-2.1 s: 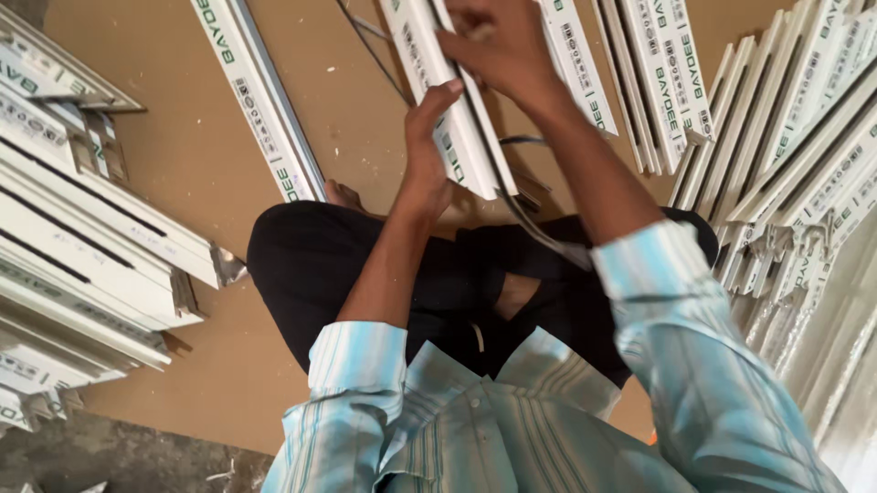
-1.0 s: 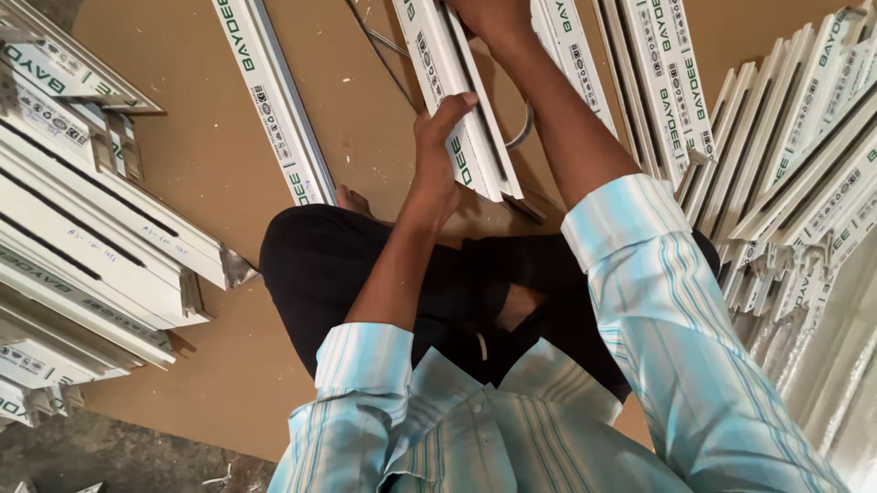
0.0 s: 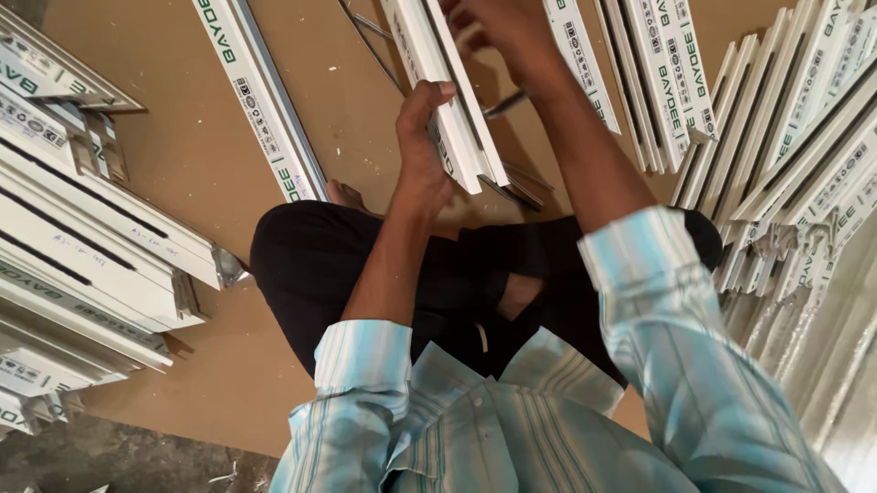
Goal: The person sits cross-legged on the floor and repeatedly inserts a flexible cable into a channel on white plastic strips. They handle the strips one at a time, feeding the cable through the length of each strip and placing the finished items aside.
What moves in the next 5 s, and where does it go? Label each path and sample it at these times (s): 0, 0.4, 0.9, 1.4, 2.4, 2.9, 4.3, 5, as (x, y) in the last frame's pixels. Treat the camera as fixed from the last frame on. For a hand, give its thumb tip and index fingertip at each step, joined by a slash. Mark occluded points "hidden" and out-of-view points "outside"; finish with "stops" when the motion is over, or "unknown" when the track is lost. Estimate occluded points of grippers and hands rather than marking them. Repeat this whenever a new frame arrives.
white plastic strip with green lettering: (443, 85) (442, 92) (441, 98) (441, 98) (443, 145) (453, 149) stops
grey flexible cable: (504, 104) (497, 123) (501, 112) (544, 180) (484, 220) (485, 254) (491, 248) (470, 251)
left hand: (443, 91)/(463, 89) (437, 94)/(456, 96) (429, 92)/(462, 89) (443, 95)/(428, 61) (412, 88)/(449, 92) (412, 86)/(455, 105) (416, 86)/(459, 103) (413, 90)/(452, 100)
right hand: outside (497, 149)/(493, 114) (487, 110)/(488, 79) (596, 135)/(608, 129) (462, 266)/(455, 262) (478, 219)/(479, 231) (478, 214)/(484, 231) (463, 206)/(468, 189)

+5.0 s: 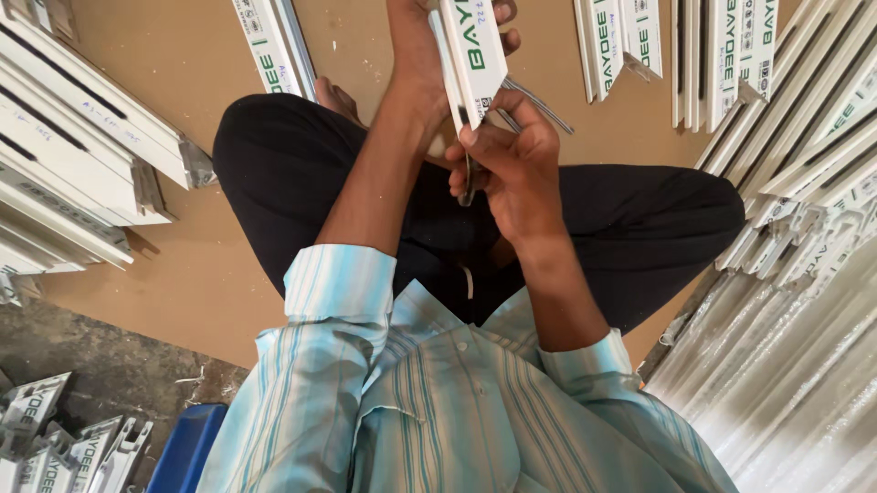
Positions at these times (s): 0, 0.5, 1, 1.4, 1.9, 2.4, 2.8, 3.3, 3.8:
white plastic strip with green lettering: (469, 55) (469, 54) (467, 40) (500, 12) outside (496, 2) (521, 30) (525, 92) (493, 33)
grey flexible cable: (469, 185) (466, 181) (463, 171) (503, 168) (512, 165) (501, 158) (507, 188) (560, 305) (507, 273)
left hand: outside outside outside outside (534, 86)/outside (508, 67)/(501, 12) (505, 4)/outside outside (492, 105)/(494, 64)
right hand: (469, 131)/(478, 112) (472, 125)/(485, 110) (523, 96)/(501, 68) outside outside (529, 2)/outside (550, 52)/(542, 41) (580, 201)/(573, 171) (520, 107)/(524, 86)

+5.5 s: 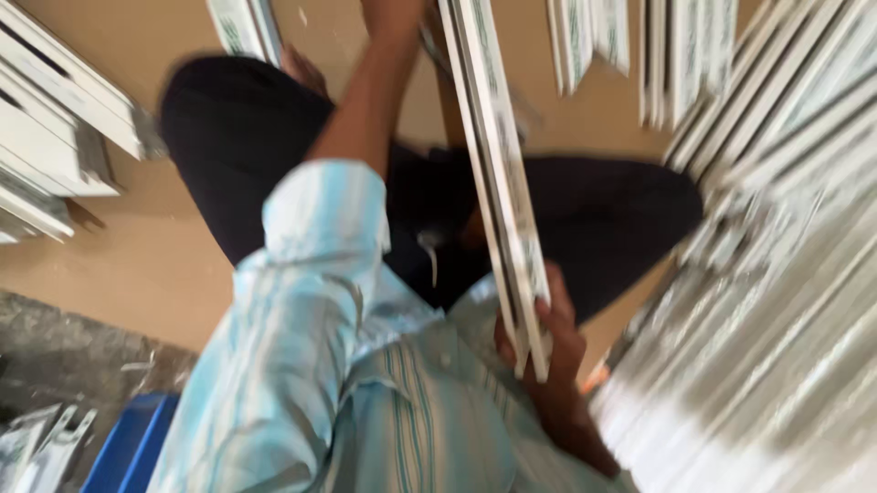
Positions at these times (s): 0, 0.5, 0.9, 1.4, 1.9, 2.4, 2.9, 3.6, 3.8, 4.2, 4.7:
white plastic strip with green lettering: (493, 178) (526, 251) (514, 229) (476, 182) (406, 114) (372, 43) (345, 28) outside (299, 1) (273, 4) outside
grey flexible cable: hidden (494, 258) (495, 218) hidden hidden hidden hidden hidden hidden hidden hidden
right hand: (544, 299)/(522, 269) (539, 297)/(510, 262) (534, 285)/(496, 281) (479, 290)/(499, 223) (423, 194)/(453, 94) (390, 132)/(425, 12) (368, 98)/outside outside outside outside (280, 16)/outside

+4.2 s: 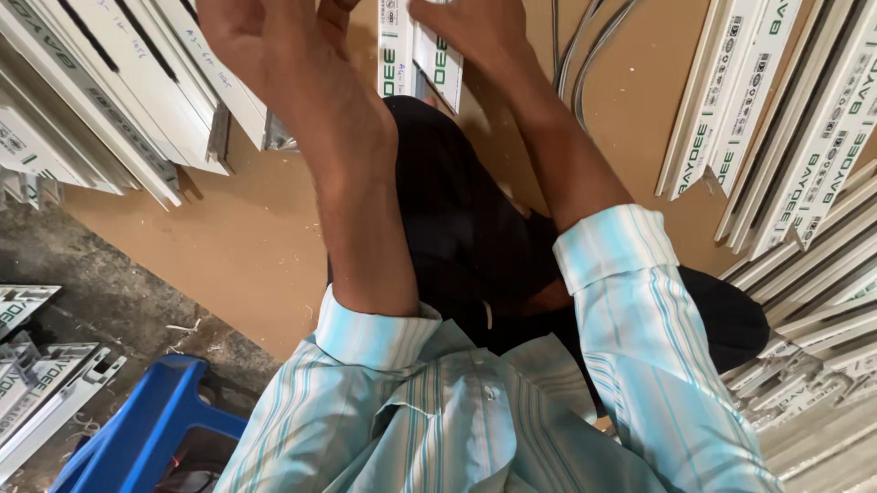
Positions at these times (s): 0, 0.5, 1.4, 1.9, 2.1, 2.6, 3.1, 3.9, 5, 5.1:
white plastic strip with green lettering: (440, 52) (436, 43) (523, 71) stops
white plastic strip with green lettering: (699, 96) (699, 96) (699, 96) (699, 96) (699, 96) (699, 96) (665, 97) (685, 109) (658, 139) (654, 142)
left hand: outside outside outside (545, 108)/(538, 104) (589, 176)/(608, 175) (575, 90)/(598, 83) (568, 81)/(590, 74) (555, 74)/(576, 67) (626, 96)/(619, 121) (624, 103)/(614, 126)
right hand: (415, 11)/(437, 2) (416, 36)/outside (584, 143)/(646, 94) (665, 168)/(724, 137) (677, 152)/(727, 124) (630, 134)/(687, 100) (607, 147)/(655, 130) (638, 108)/(683, 81) (609, 176)/(583, 150) (603, 171)/(575, 150)

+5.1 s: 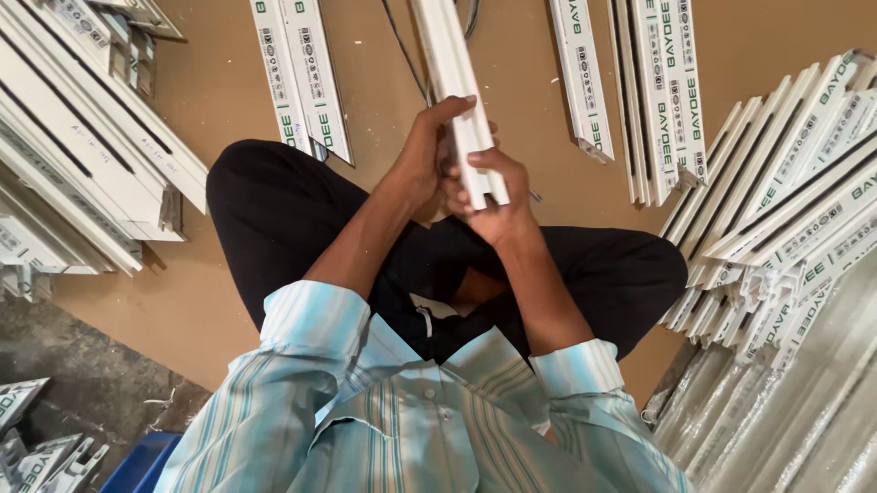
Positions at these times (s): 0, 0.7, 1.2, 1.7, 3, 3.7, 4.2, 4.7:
white plastic strip with green lettering: (459, 99) (402, 132) (404, 131) (413, 112) (447, 111) (383, 129) (440, 145) (475, 168)
grey flexible cable strands: (470, 21) (470, 21) (480, 157) (474, 114) (509, 102) (541, 168) (497, 211) (481, 178)
left hand: (465, 99)/(483, 127) (382, 75)/(414, 87) (393, 78)/(420, 86) (411, 88)/(420, 83) (458, 120)/(449, 104) (385, 100)/(387, 97) (434, 122)/(428, 115) (463, 118)/(456, 118)
right hand: (473, 154)/(454, 150) (521, 160)/(526, 144) (498, 198)/(509, 175) (495, 158)/(495, 145) (500, 125)/(497, 123) (471, 228)/(463, 221) (456, 240)/(466, 238) (481, 227)/(489, 224)

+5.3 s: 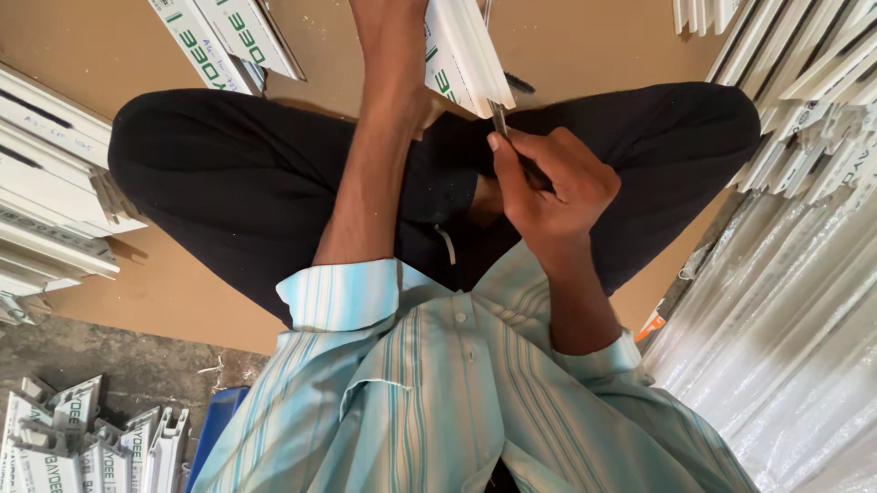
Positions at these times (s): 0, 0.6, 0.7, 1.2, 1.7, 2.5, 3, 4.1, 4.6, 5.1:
white plastic strip with green lettering: (463, 52) (467, 53) (467, 54) (467, 52) (465, 50) (459, 39) (450, 18) outside outside outside
grey flexible cable strands: (500, 123) (502, 120) (502, 121) (502, 119) (502, 118) (516, 167) (525, 131) hidden (540, 144) hidden
right hand: (499, 136)/(510, 135) (500, 133)/(513, 135) (500, 136)/(512, 138) (502, 134)/(512, 133) (504, 131)/(514, 132) (503, 98)/(521, 97) outside unknown

